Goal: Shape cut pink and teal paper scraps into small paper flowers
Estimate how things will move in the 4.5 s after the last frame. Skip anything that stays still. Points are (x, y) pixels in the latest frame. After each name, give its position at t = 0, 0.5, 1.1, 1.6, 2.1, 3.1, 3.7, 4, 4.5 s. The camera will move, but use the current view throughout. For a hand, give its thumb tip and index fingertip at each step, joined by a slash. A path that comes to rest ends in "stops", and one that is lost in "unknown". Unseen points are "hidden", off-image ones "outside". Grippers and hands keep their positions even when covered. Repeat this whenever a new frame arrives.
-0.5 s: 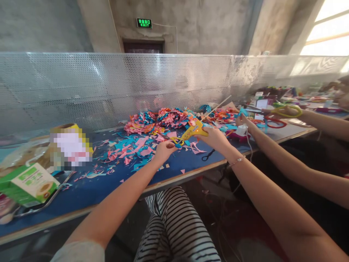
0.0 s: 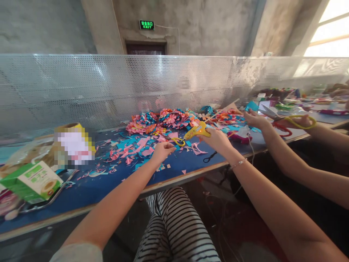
yellow hot glue gun: (198, 130) (246, 110) stops
teal paper flower with pink center: hidden hidden (147, 151) (147, 141) (145, 144) (143, 142) stops
left hand: (178, 148)/(173, 148) (132, 142)/(129, 143) (132, 148)/(131, 147) (134, 145)/(132, 144) (137, 147)/(131, 145) (138, 146)/(132, 143) (142, 146)/(133, 144) (139, 144)/(132, 143) (139, 144)/(132, 141)

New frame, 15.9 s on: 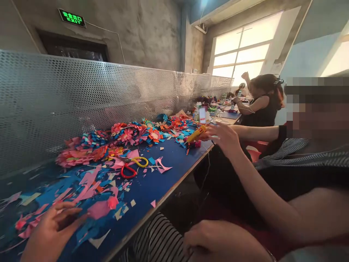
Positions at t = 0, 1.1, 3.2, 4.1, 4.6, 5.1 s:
teal paper flower with pink center: hidden (170, 163) outside outside stops
small pink paper strip: hidden hidden hidden (140, 158) (173, 158) (182, 156)
right hand: (195, 175)/(192, 181) (181, 197)/(175, 187) (90, 198)/(88, 194) (145, 163)/(141, 156) (209, 157)/(211, 152) (184, 156)/(188, 156)

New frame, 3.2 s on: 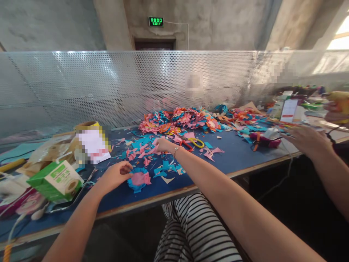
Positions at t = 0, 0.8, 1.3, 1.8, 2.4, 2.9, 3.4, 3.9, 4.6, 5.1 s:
small pink paper strip: hidden (202, 129) (237, 139) (248, 142) (254, 146) (257, 147) (257, 146) (258, 146) (256, 143) (231, 149)
left hand: (135, 173)/(132, 170) (206, 132)/(202, 131) (242, 137)/(232, 136) (216, 155)/(219, 152) (216, 159)/(219, 158) (215, 159)/(218, 159) (215, 159)/(218, 159) (215, 158)/(217, 160) (215, 158)/(218, 161) (223, 147)/(220, 147)
right hand: (158, 149)/(156, 146) (206, 136)/(202, 129) (297, 152)/(304, 145) (251, 142)/(257, 144) (259, 149)/(270, 152) (261, 148)/(274, 153) (261, 148)/(274, 152) (262, 148)/(275, 152) (261, 145)/(273, 149) (239, 152)/(247, 155)

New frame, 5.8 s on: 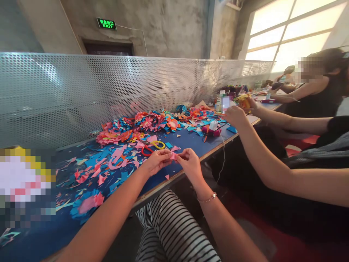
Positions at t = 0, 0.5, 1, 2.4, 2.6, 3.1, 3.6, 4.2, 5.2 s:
small pink paper strip: (174, 156) (173, 152) (181, 149) (180, 145) (188, 138) (205, 124) (207, 126) hidden (168, 133)
left hand: (174, 154)/(171, 154) (175, 151)/(171, 150) (185, 148)/(178, 148) (183, 146)/(177, 145) (191, 138)/(185, 135) (207, 124)/(202, 123) (208, 127)/(204, 125) (204, 127)/(201, 128) (168, 135)/(164, 132)
right hand: (175, 155)/(182, 156) (176, 158)/(182, 152) (182, 151)/(187, 148) (189, 150)/(194, 147) (190, 157)/(188, 155) (190, 162)/(185, 157) (189, 163)/(185, 160) stops

